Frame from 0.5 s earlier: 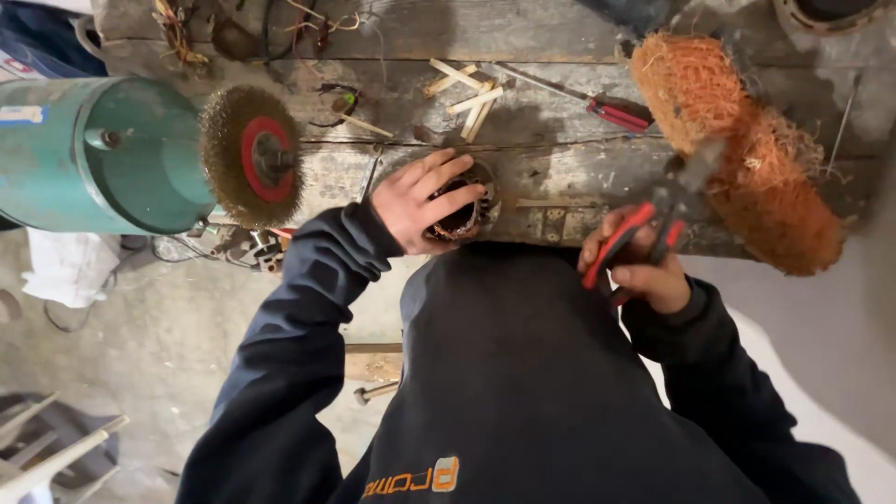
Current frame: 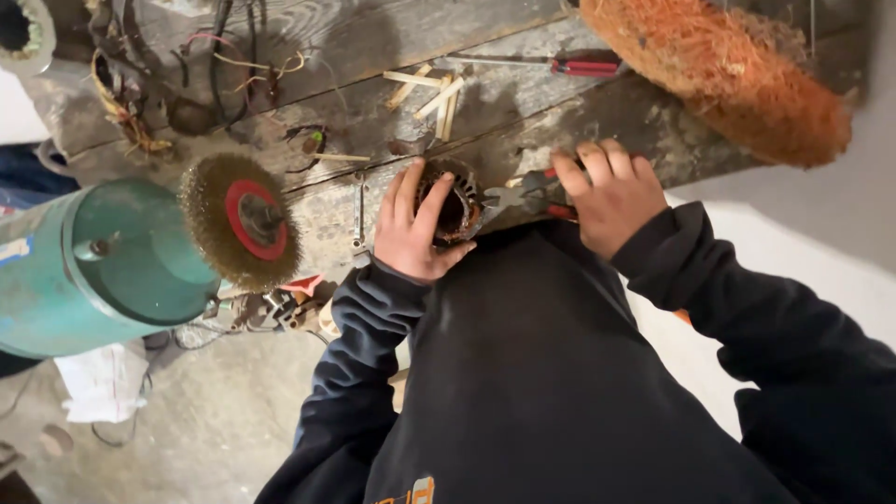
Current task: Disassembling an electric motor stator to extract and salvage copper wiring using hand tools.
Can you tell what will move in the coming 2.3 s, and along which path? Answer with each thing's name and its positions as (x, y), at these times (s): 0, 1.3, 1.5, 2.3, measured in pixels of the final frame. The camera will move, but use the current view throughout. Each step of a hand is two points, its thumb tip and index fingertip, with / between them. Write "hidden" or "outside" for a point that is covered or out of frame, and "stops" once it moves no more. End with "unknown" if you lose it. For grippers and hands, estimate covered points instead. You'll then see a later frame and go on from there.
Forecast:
red and black handled pliers: (535, 195) (502, 255) (496, 258) (527, 262)
left hand: (466, 246)/(447, 177) (438, 262)/(445, 207) stops
right hand: (575, 199)/(560, 152) (520, 272)/(526, 239) (505, 272)/(519, 235) (518, 268)/(539, 221)

